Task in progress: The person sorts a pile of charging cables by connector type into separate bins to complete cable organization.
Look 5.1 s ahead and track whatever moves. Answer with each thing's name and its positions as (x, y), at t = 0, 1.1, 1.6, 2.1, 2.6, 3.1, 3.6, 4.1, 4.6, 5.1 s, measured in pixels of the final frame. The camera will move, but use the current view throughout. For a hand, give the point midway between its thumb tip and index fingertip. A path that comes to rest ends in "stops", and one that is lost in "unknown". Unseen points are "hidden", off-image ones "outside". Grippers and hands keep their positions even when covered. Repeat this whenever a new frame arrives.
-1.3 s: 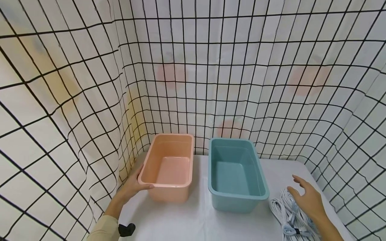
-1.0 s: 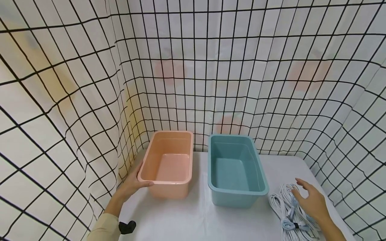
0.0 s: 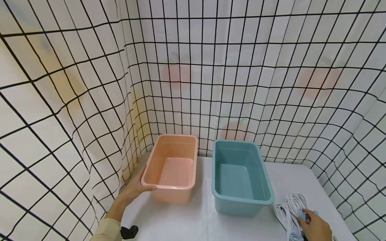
small light blue coiled cable: (303, 216) (300, 187) (287, 172) (271, 162) (252, 156) (237, 151) (228, 146) (222, 146) (212, 142) (199, 138)
right hand: (303, 215) (300, 185) (287, 171) (270, 162) (251, 157) (237, 152) (228, 148) (222, 147) (212, 143) (199, 139)

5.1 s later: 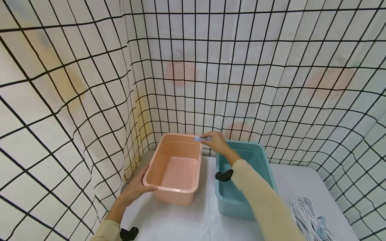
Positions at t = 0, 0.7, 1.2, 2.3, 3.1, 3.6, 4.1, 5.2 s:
small light blue coiled cable: (203, 139) (186, 136) (175, 163) stops
right hand: (203, 140) (189, 135) (194, 134) (205, 141) (217, 143) (228, 143) (244, 146) (271, 164)

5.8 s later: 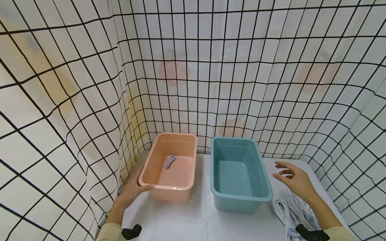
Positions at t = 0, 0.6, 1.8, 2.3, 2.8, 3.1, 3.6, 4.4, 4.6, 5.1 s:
light blue coiled cable with black strap: (295, 233) (295, 233) hidden hidden (306, 226) (308, 221) (310, 210) (299, 191) (294, 188) (273, 179)
right hand: (277, 167) (288, 184) unknown

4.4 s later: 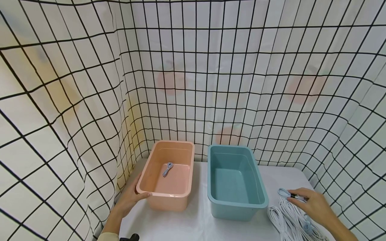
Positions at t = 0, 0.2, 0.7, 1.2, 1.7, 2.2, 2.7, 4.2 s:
light blue coiled cable with black strap: (293, 195) (288, 192) (268, 184) (254, 178) (242, 175) (234, 174) (227, 173) (211, 167)
right hand: (289, 196) (284, 193) (266, 185) (253, 179) (242, 176) (233, 175) (226, 174) (211, 168)

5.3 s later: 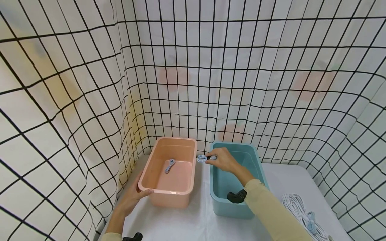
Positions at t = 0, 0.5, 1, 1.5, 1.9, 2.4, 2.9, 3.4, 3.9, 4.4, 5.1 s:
light blue coiled cable with black strap: (207, 158) (206, 157) (204, 155) (200, 149) (196, 146) (189, 146) (182, 143) (177, 169) stops
right hand: (207, 159) (207, 158) (205, 155) (201, 150) (196, 147) (190, 147) (182, 144) (182, 139) (186, 140) (189, 142) (195, 145)

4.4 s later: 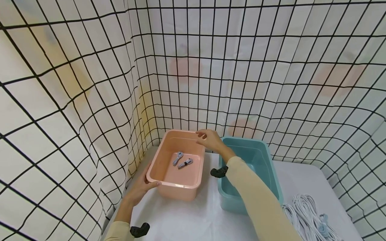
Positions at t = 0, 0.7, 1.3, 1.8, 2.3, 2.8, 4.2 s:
right hand: (198, 137) (205, 140) (209, 144) (213, 148) (219, 153) (228, 154) (269, 176)

